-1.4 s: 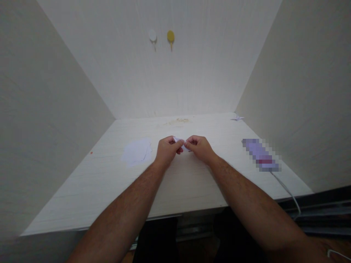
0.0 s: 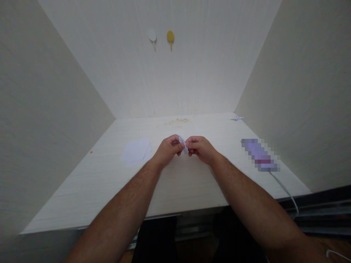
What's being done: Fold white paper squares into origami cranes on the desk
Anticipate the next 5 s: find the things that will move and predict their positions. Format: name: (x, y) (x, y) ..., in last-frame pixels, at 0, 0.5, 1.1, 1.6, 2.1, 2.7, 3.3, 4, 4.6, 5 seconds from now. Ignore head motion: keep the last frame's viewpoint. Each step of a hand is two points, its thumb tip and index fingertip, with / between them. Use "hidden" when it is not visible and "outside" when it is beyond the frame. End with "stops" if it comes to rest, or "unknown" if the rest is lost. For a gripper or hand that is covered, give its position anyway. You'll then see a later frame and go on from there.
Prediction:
left hand: (186, 145)/(183, 145) (187, 145)/(184, 143) (183, 141)/(182, 140) (184, 143)/(183, 140) (183, 143)/(182, 144) (184, 142)/(183, 140) stops
right hand: (185, 146)/(187, 146) (184, 146)/(188, 145) (183, 143)/(182, 143) (184, 142)/(184, 145) (185, 143)/(185, 148) (186, 140)/(186, 139) (185, 140)/(188, 138) (187, 144)/(184, 142) (186, 140)/(187, 141) (187, 138)/(189, 140)

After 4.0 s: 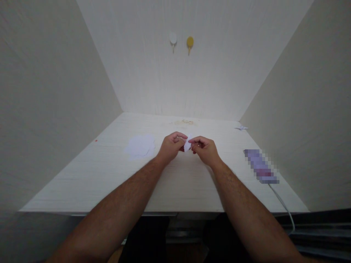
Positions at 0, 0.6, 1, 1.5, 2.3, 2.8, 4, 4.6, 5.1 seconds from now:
left hand: (188, 141)/(187, 140) (188, 144)/(188, 139) (191, 143)/(189, 140) (188, 141)/(187, 144) (189, 143)/(187, 141) (189, 142)/(184, 133) (190, 143)/(190, 142) (186, 142)/(186, 140) (187, 143)/(186, 136)

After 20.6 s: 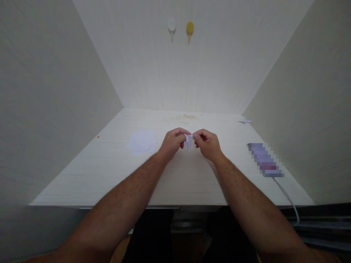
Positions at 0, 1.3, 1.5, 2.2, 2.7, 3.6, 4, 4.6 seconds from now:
left hand: (187, 138)/(190, 136) (192, 138)/(191, 132) (193, 138)/(190, 135) (191, 138)/(191, 136) (189, 135)/(189, 131) (194, 140)/(194, 136) (196, 142)/(194, 136) (191, 136)/(188, 133)
right hand: (194, 135)/(194, 139) (193, 136)/(195, 135) (193, 136)/(194, 135) (194, 135)/(195, 134) (190, 140)/(193, 133) (195, 131)/(197, 136) (195, 131)/(198, 136) (193, 135)/(199, 133)

